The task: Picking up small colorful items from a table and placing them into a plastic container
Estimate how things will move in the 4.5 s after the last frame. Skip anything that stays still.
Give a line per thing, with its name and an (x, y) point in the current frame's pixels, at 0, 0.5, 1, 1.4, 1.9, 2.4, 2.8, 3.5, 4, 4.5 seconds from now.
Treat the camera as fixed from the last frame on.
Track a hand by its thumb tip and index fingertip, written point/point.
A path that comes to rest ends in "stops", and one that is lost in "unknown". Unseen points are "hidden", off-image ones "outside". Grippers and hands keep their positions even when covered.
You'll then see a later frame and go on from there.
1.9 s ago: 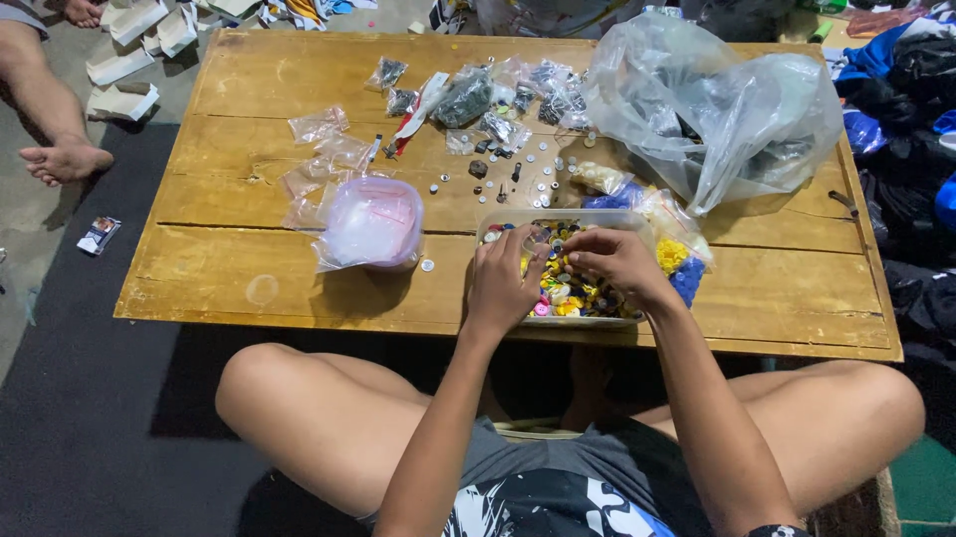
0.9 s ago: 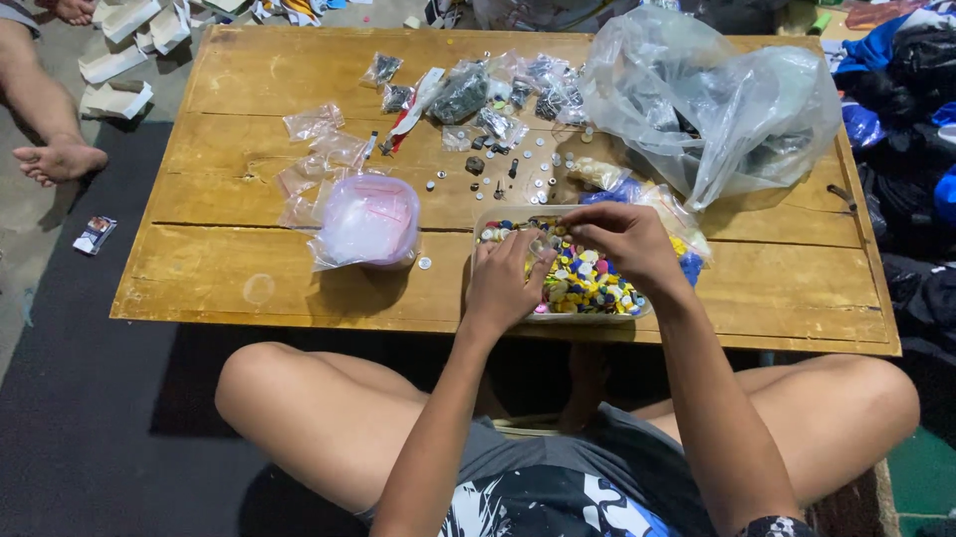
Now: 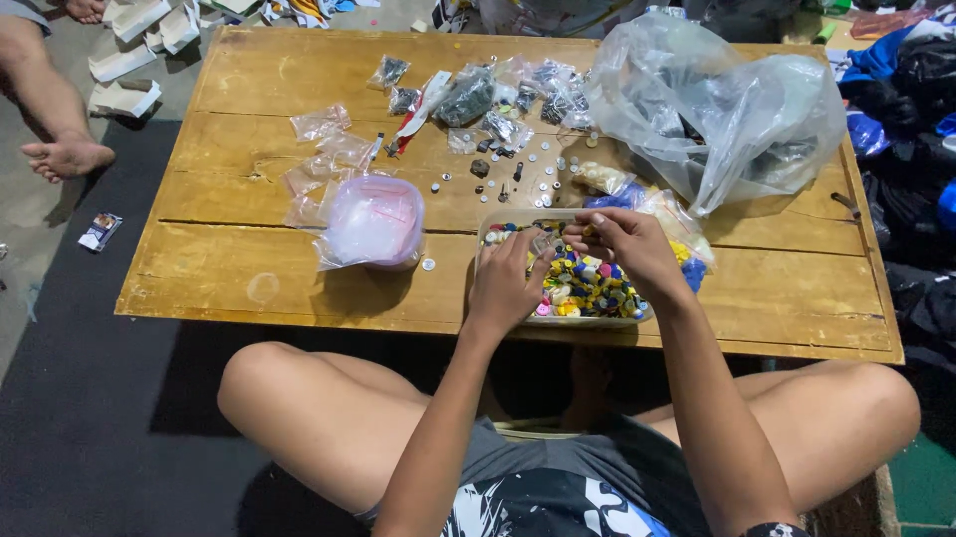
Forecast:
left hand: (552, 253)/(541, 235) (544, 247)/(540, 230) (541, 242)/(541, 219) (545, 246)/(529, 208) (520, 276)/(532, 225) (543, 256)/(536, 227) (555, 273)/(541, 267) (561, 284)/(536, 259) (540, 280)/(546, 242) (562, 271)/(543, 235)
right hand: (593, 220)/(574, 213) (582, 240)/(575, 223) (551, 273)/(547, 256) (561, 265)/(553, 251) (583, 253)/(576, 230) (580, 254)/(579, 232) (580, 242)/(577, 222) (538, 281)/(534, 269) (559, 264)/(547, 250) (586, 312)/(577, 276)

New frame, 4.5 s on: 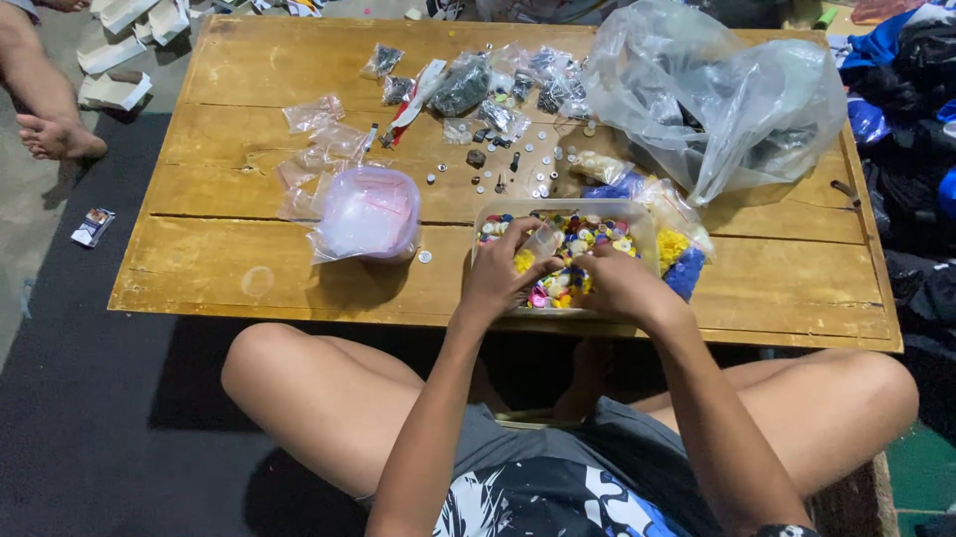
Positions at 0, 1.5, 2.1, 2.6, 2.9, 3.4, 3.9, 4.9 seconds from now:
small clear plastic bag with yellow buttons: (536, 249) (534, 233) (531, 235) (529, 234) (532, 234) (550, 247) stops
left hand: (560, 262)/(541, 226) (547, 236)/(536, 215) (548, 232)/(540, 220) (544, 227)/(534, 215) (548, 231)/(538, 218) (568, 257)/(555, 231) (574, 262)/(566, 240) (573, 259)/(558, 240)
right hand: (585, 303)/(575, 268) (592, 246)/(586, 229) (594, 241)/(586, 228) (580, 270)/(572, 259) (587, 259)/(581, 249) (591, 243)/(583, 232) (584, 248)/(568, 233) (596, 216)/(596, 204)

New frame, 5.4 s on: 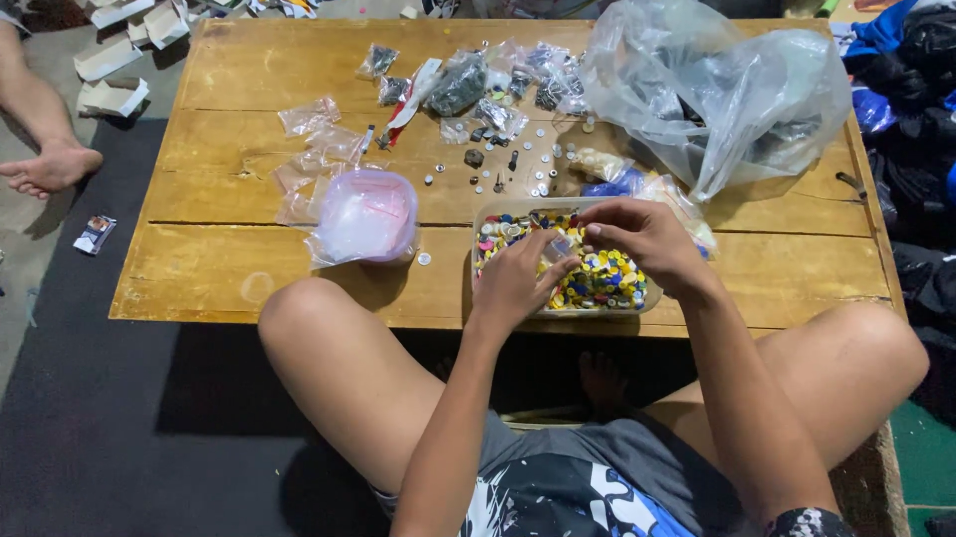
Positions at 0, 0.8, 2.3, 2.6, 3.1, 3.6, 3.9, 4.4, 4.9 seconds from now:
right hand: (588, 229)/(580, 215) (578, 276)/(571, 263) (586, 237)/(577, 224) (579, 240)/(575, 223) (576, 241)/(558, 225) (581, 231)/(573, 218) (585, 231)/(575, 216) (583, 231)/(573, 222) (569, 284)/(565, 268)

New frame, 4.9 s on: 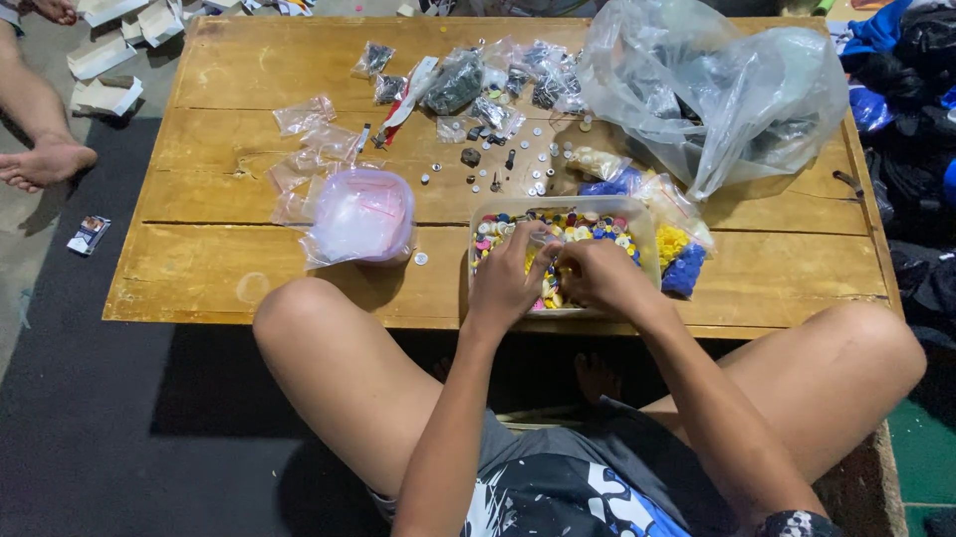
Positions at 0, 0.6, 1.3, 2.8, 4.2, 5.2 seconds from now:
left hand: (561, 245)/(548, 229) (563, 249)/(551, 234) (562, 269)/(553, 235) (561, 249)/(538, 219) (561, 248)/(537, 220) (567, 262)/(551, 230)
right hand: (567, 284)/(562, 268) (585, 244)/(581, 221) (575, 240)/(562, 227) (586, 242)/(567, 230) (576, 255)/(570, 242) (575, 234)/(569, 221)

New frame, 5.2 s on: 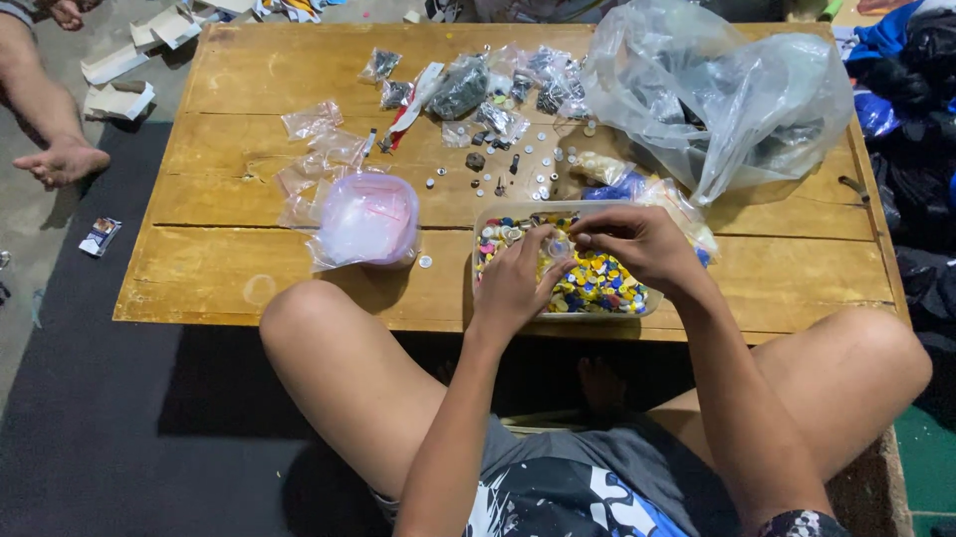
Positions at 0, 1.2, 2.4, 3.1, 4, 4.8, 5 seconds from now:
right hand: (579, 238)/(572, 225) (585, 238)/(581, 222) (569, 272)/(559, 257) (576, 258)/(566, 232) (577, 254)/(566, 236) (590, 252)/(577, 235) (584, 243)/(576, 223)

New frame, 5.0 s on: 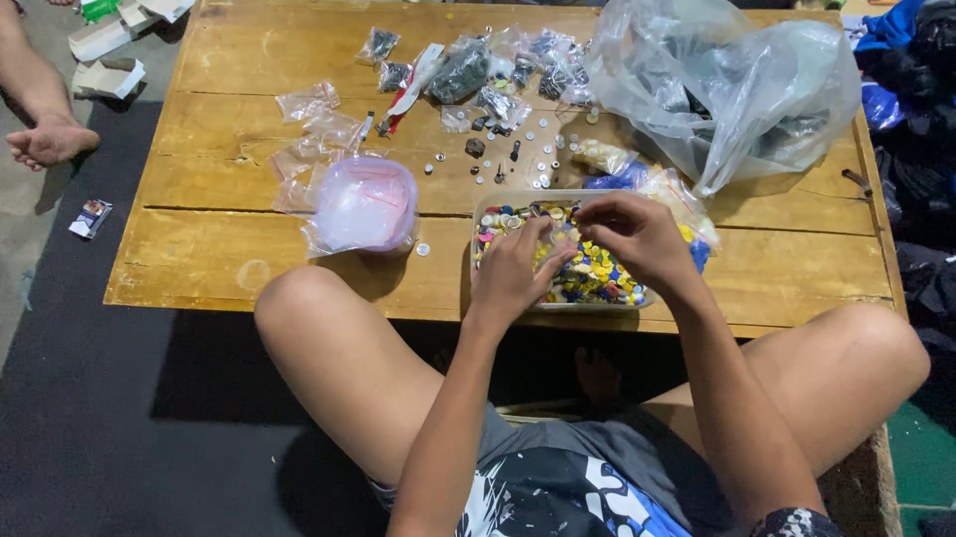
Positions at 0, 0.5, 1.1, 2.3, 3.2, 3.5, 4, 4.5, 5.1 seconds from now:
small clear plastic bag with yellow buttons: (553, 245) (548, 242) (547, 235) (538, 235) (532, 233) (535, 232) (537, 231) (540, 235) (549, 244)
left hand: (569, 257)/(553, 227) (564, 244)/(550, 228) (564, 244)/(545, 219) (558, 237)/(540, 216) (551, 232)/(532, 214) (553, 231)/(533, 214) (554, 231)/(534, 213) (561, 238)/(541, 218) (553, 262)/(551, 227)
right hand: (586, 233)/(579, 212) (596, 224)/(599, 214) (572, 259)/(565, 242) (590, 233)/(581, 209) (566, 236)/(560, 221) (574, 227)/(567, 209) (573, 232)/(565, 218) (574, 218)/(571, 195) (569, 229)/(559, 213)

